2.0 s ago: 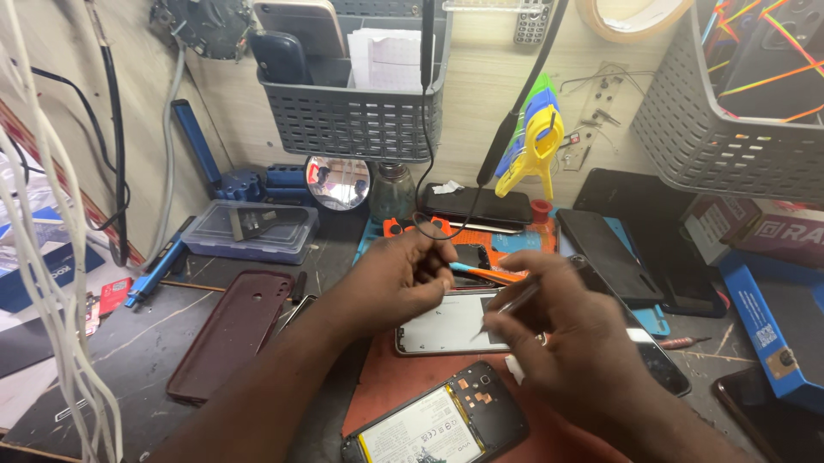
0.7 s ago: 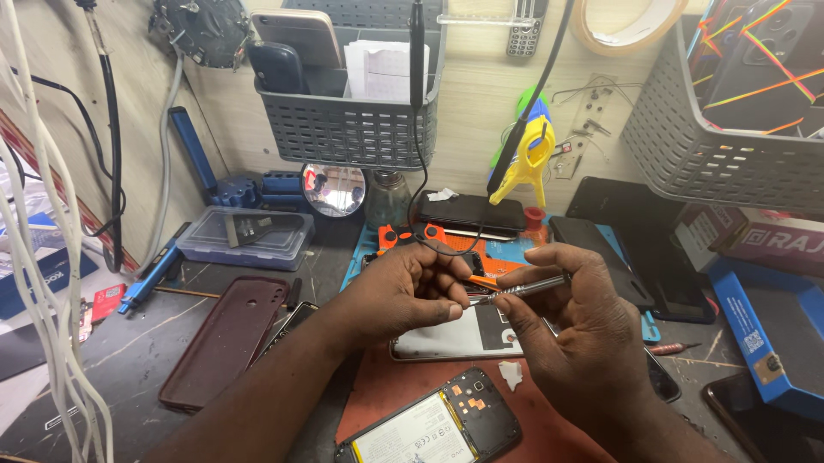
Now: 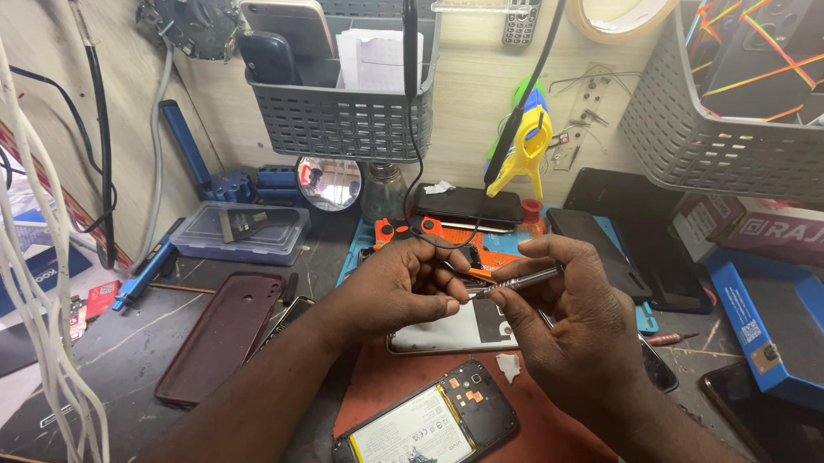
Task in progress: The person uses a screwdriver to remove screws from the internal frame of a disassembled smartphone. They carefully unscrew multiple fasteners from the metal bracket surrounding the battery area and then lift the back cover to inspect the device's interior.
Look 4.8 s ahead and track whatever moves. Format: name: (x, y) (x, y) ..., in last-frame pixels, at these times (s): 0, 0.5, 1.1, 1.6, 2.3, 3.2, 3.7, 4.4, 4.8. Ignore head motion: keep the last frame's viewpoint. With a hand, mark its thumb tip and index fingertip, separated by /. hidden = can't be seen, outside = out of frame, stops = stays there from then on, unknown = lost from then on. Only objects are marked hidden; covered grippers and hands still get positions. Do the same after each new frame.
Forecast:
silver precision screwdriver: (518, 282) (507, 312) (499, 322) (488, 331) (490, 326) (489, 321) (494, 312) (476, 294) (501, 277)
left hand: (449, 307)/(464, 272) (440, 296)/(453, 273) (435, 295)/(442, 283) (426, 318)/(429, 309) (424, 317)/(421, 314) (417, 317)/(421, 310) (427, 306)/(433, 301) (430, 286)/(432, 281) (440, 308)/(445, 296)
right hand: (502, 297)/(527, 251) (499, 328)/(492, 260) (485, 345)/(482, 284) (485, 365)/(458, 305) (482, 352)/(466, 290) (481, 350)/(460, 288) (482, 339)/(479, 286) (480, 302)/(484, 288) (499, 284)/(509, 267)

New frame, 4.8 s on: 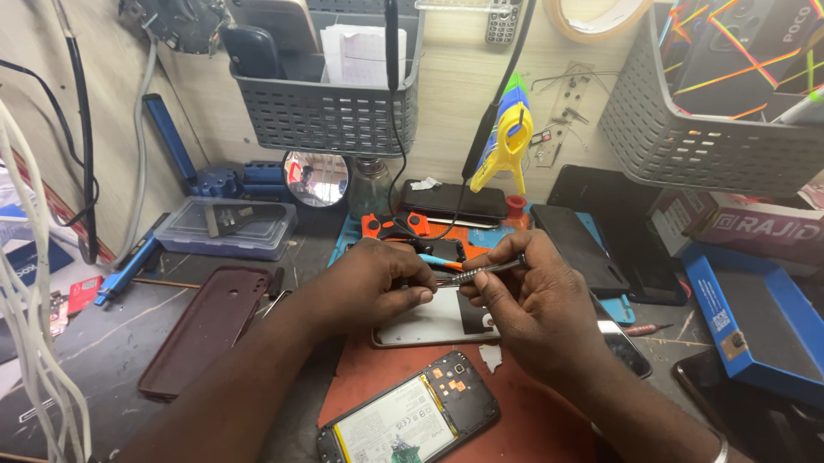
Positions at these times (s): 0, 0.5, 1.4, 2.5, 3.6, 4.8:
silver precision screwdriver: (484, 270) (483, 271) (486, 271) (456, 332) (440, 342) (448, 334)
left hand: (426, 301)/(431, 290) (429, 305)/(423, 293) (430, 306)/(433, 292) (416, 260)/(404, 274) (404, 318)/(409, 311) (415, 283)/(422, 253)
right hand: (481, 277)/(491, 260) (483, 279)/(492, 262) (486, 277)/(497, 262) (457, 343)/(447, 304) (457, 354)/(436, 317) (439, 364)/(438, 314)

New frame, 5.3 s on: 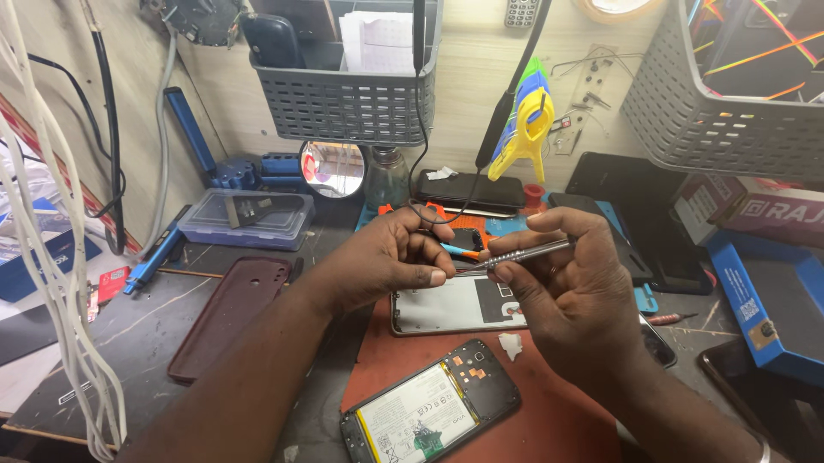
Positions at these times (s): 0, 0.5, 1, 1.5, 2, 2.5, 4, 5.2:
silver precision screwdriver: (520, 255) (510, 260) (493, 320) (487, 335) (485, 351) (484, 349) hidden (481, 254)
left hand: (439, 279)/(447, 238) (446, 281)/(455, 238) (425, 266)/(440, 228) (429, 269)/(439, 231) (423, 285)/(431, 273) (419, 304)/(426, 295) (414, 234)/(409, 229) (417, 254)/(413, 248)
right hand: (506, 270)/(535, 226) (499, 275)/(526, 234) (481, 349)/(473, 298) (482, 368)/(464, 317) (454, 384)/(449, 325) (466, 377)/(474, 338) outside/(407, 453) (474, 274)/(483, 225)

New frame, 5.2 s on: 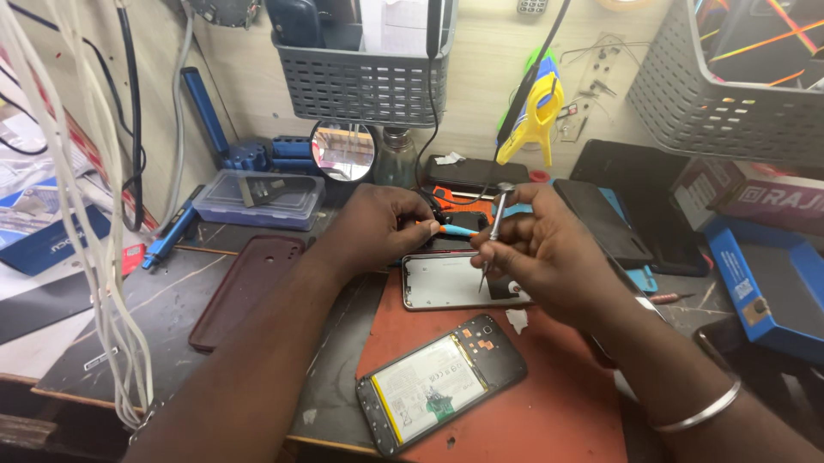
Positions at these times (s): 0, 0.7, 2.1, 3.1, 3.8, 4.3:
silver precision screwdriver: (496, 229) (532, 226) (514, 322) hidden (510, 350) (506, 355)
left hand: (432, 229)/(428, 224) (446, 262)/(455, 249) (463, 269)/(459, 257) stops
right hand: (489, 248)/(497, 202) (515, 237)/(540, 195) (505, 355)/(500, 307) (506, 372)/(519, 347) (499, 386)/(483, 333) (500, 382)/(502, 360)

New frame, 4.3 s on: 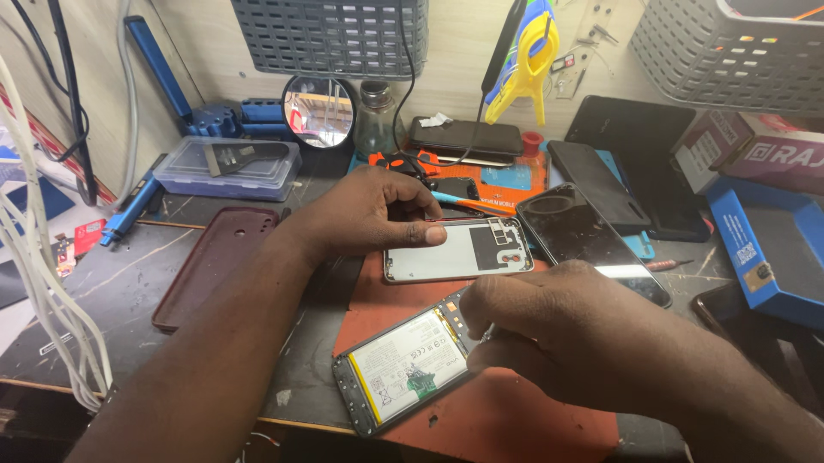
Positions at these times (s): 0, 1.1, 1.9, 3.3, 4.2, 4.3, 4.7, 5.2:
silver precision screwdriver: (489, 333) (504, 299) (489, 217) (502, 204) (497, 207) (498, 205) (528, 207) (512, 241)
left hand: (442, 241)/(435, 226) (442, 232)/(434, 216) (419, 221)/(432, 213) (431, 246)/(431, 239) (431, 245)/(435, 239) (431, 245)/(436, 238) (427, 229)/(436, 222) (425, 230)/(430, 222)
right hand: (483, 362)/(484, 339) (489, 325)/(490, 303) (481, 226)/(492, 207) (492, 214)/(503, 194) (488, 218)/(499, 200) (486, 215)/(495, 195) (512, 222)/(520, 166) (507, 263)/(494, 207)

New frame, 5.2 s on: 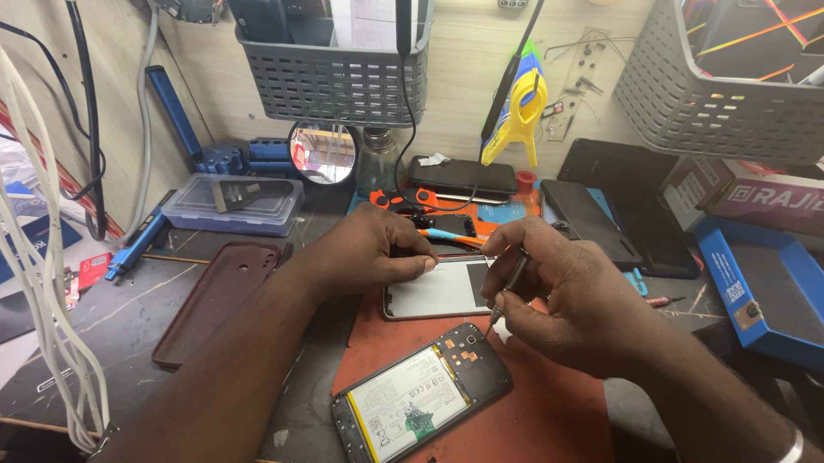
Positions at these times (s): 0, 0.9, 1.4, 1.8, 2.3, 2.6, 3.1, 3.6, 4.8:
silver precision screwdriver: (510, 283) (508, 285) (506, 294) (499, 303) (497, 298) (493, 300) (501, 305) (524, 259) (527, 303)
left hand: (426, 269)/(431, 260) (427, 270)/(431, 264) (427, 272)/(433, 261) (424, 270)/(429, 263) (431, 270)/(426, 264) (432, 273)/(425, 268) (429, 276)/(435, 266) (458, 301)/(464, 289) (446, 304)/(451, 270)
right hand: (505, 304)/(492, 250) (506, 304)/(487, 257) (487, 324)/(488, 274) (482, 331)/(471, 287) (483, 320)/(494, 287) (480, 319)/(492, 290) (497, 326)/(491, 288) (512, 275)/(532, 244) (531, 324)/(514, 275)

